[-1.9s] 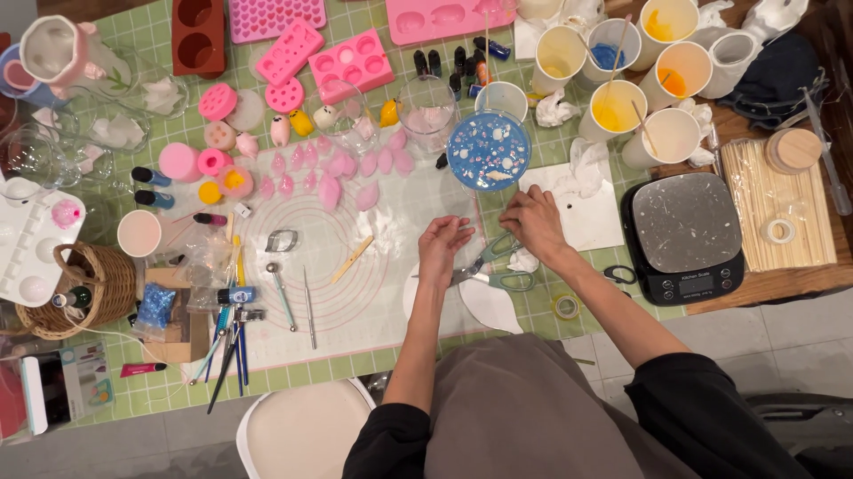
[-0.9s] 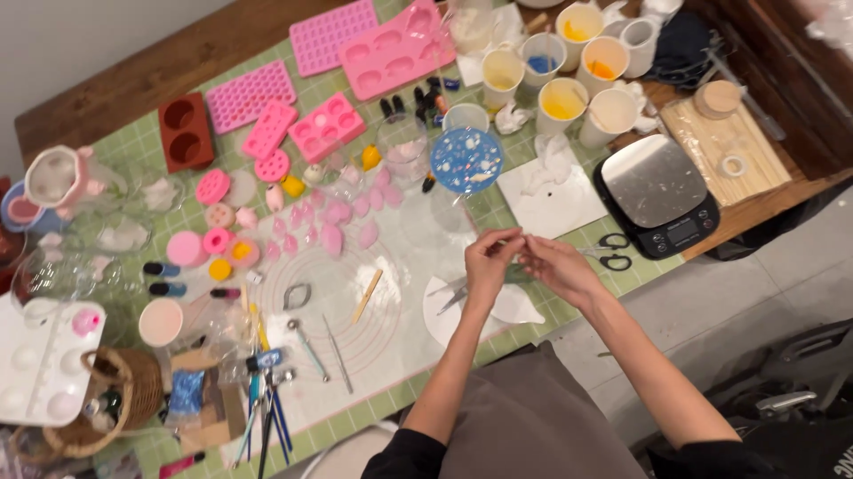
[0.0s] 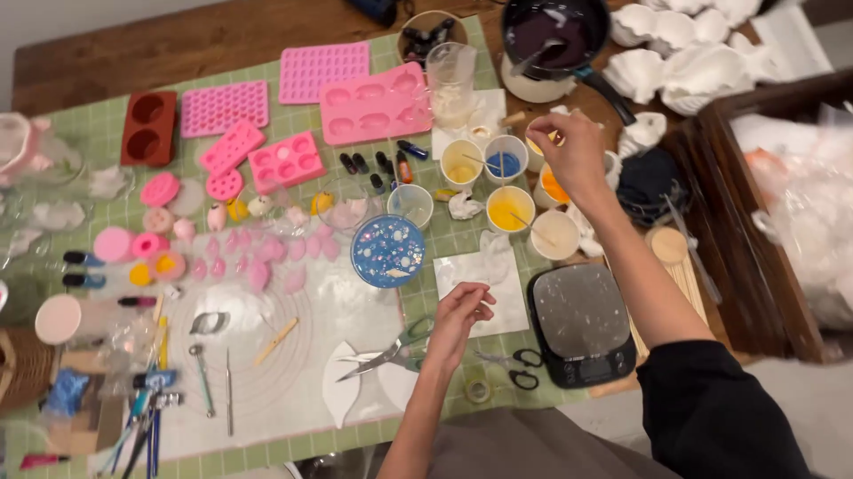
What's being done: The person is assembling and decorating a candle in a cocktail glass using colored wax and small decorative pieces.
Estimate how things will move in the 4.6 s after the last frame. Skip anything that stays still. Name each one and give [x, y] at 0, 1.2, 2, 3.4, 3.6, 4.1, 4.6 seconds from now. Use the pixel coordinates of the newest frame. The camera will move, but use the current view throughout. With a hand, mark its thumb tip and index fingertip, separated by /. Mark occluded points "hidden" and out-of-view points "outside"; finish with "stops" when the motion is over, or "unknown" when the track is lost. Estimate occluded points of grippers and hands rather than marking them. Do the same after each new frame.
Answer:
green-handled scissors: [393, 353] [403, 336] [402, 348] stops
wooden stick: [277, 341] [289, 323] [292, 318] [152, 293] stops
blue dye bottle with black cap: [155, 379] [155, 379] [155, 379] [157, 384] [165, 371] [109, 264] [107, 258]
white leaf-shaped mold: [341, 383] [341, 383] [338, 375] [331, 366] stops
left hand: [478, 292]/[486, 289] [275, 343]/[264, 335] [269, 324]/[270, 318] [141, 397]/[134, 370] [153, 388]/[155, 366] [110, 264]/[101, 252] [129, 259]/[120, 243]
right hand: [532, 134]/[534, 127] [404, 353]/[396, 335] [327, 392]/[334, 342] [271, 379]/[270, 383] [283, 368]/[281, 371] [289, 354]/[290, 352] [361, 346]/[362, 324]

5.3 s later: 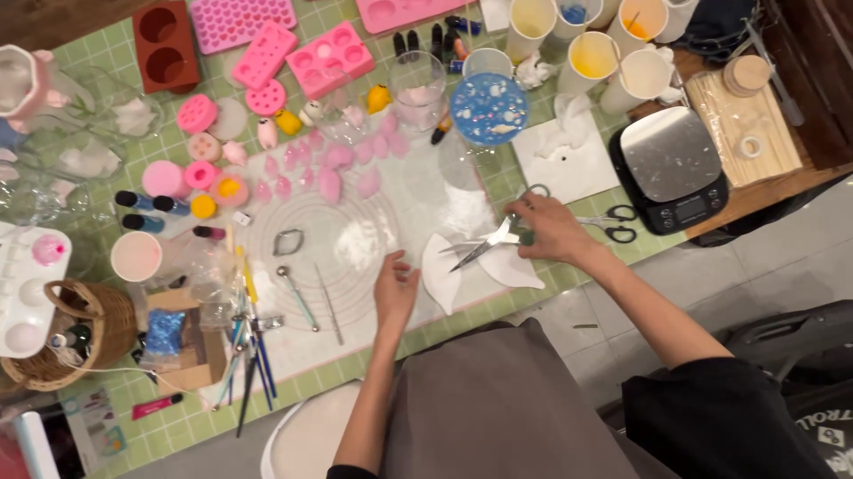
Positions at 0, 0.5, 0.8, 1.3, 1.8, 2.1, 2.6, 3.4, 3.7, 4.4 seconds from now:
green-handled scissors: [498, 238] [571, 170] [562, 188] [546, 232] stops
small crumpled white tissue: [534, 228] [534, 228] [523, 210] [483, 185] [521, 178] [554, 169] hidden hidden hidden hidden
large wrinkled white tissue: [566, 125] [566, 125] [566, 125] [566, 125] [579, 137] [576, 174] [568, 178] [568, 168] [568, 158] [545, 165]
left hand: [417, 273]/[403, 253] [524, 228]/[513, 197] [517, 223]/[524, 210] [489, 184]/[486, 191] [536, 172]/[532, 177] [570, 165]/[558, 168] [564, 173]/[555, 169] [562, 155]/[552, 153] [560, 143]/[555, 134] [529, 137]/[522, 135]
right hand: [528, 253]/[510, 209] [582, 186]/[599, 160] [578, 207]/[597, 171] [587, 169]/[595, 152] [581, 147]/[588, 153] [592, 173]/[587, 172] [592, 156]/[593, 167] [582, 163]/[604, 138] [579, 165]/[591, 137] [572, 173]/[585, 154]

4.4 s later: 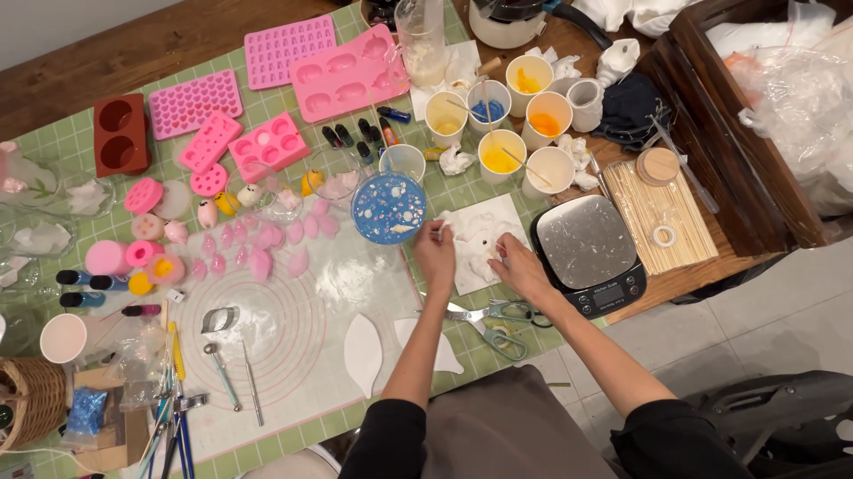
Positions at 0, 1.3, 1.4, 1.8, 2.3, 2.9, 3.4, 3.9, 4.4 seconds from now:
white chair with cream cushion: [287, 468] [287, 468] [287, 468] [287, 468] [287, 468] [287, 468] outside outside outside
left hand: [448, 227]/[442, 225] [447, 285]/[446, 275] [444, 290]/[444, 279] [437, 298]/[440, 292] [425, 297]/[423, 297] [346, 421]/[338, 425] outside outside outside
right hand: [489, 262]/[501, 244] [580, 169]/[585, 169] [581, 170]/[582, 166] [582, 181]/[585, 166] [597, 164]/[607, 152] [417, 402]/[416, 398] outside outside outside

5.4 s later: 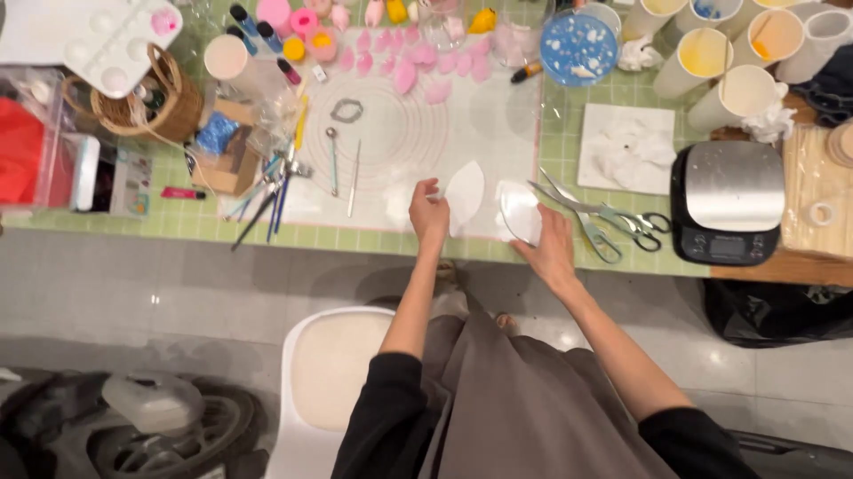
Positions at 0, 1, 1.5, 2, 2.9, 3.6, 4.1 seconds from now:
white tape roll: [821, 213] [821, 213] [850, 229] [809, 215] [556, 268] [561, 242] [555, 240]
white leaf-shaped mold: [520, 213] [534, 225] stops
left hand: [436, 203]/[431, 185] [355, 185]/[356, 176] [486, 175]/[490, 166] [765, 211]/[764, 151] [509, 268]/[512, 275] [525, 238]/[511, 232] [517, 223]/[515, 218]
right hand: [512, 246]/[538, 208] [628, 199]/[633, 197] [837, 222]/outside [814, 227]/[806, 229] [539, 271]/[557, 278] [543, 242]/[570, 245] [537, 245]/[563, 240]

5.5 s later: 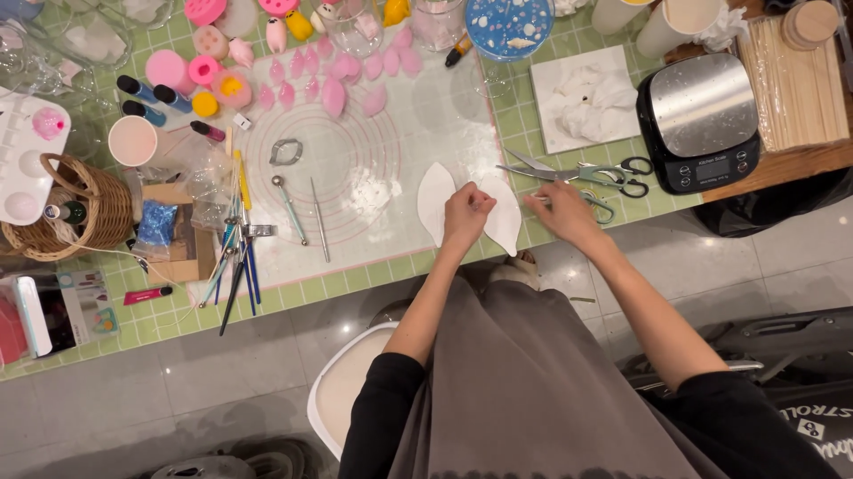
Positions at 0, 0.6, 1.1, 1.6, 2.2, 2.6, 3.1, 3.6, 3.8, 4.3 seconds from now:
white tape roll: [541, 200] [552, 205] [557, 215] [487, 265] [469, 256] [463, 239] [455, 245] [429, 260] [430, 260] [442, 259]
left hand: [493, 201]/[479, 206] [504, 192]/[499, 183] [514, 192]/[495, 193] [456, 261]/[457, 266] [427, 225]/[413, 230] [423, 211]/[400, 208] [401, 202]/[410, 209] [414, 247]/[422, 254] [421, 260]/[422, 275] [400, 239]/[387, 239]
right hand: [526, 203]/[537, 199] [539, 207]/[558, 209] [539, 212]/[558, 218] [473, 271]/[484, 277] [455, 259]/[471, 262] [454, 236]/[466, 257] [446, 239]/[455, 255] [425, 265]/[441, 271] [429, 264]/[435, 267] [434, 260]/[450, 273]

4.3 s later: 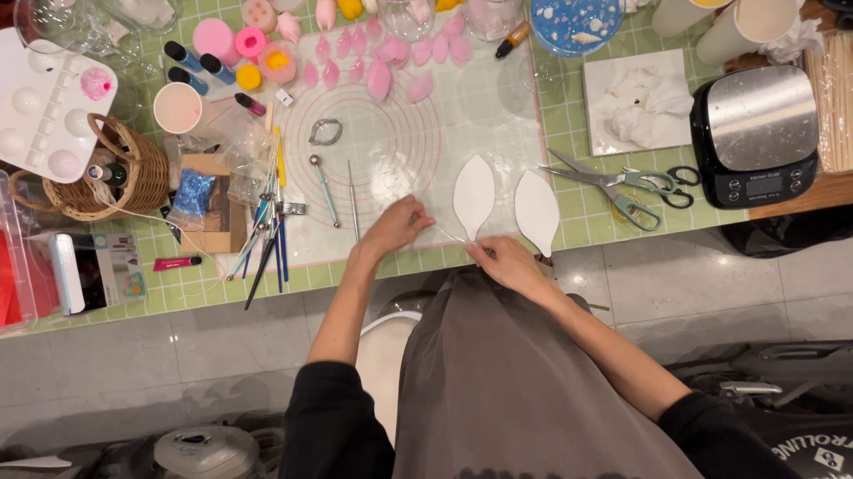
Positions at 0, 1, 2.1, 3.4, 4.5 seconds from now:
white tape roll: [475, 246] [465, 227] [483, 117] [521, 117] [480, 234]
left hand: [433, 222]/[419, 222] [444, 202]/[422, 194] [458, 117]/[436, 119] [491, 109]/[471, 119] [456, 210]/[466, 213]
right hand: [467, 247]/[481, 261] [455, 228]/[473, 235] [473, 120]/[490, 118] [515, 119]/[527, 124] [488, 233]/[490, 239]

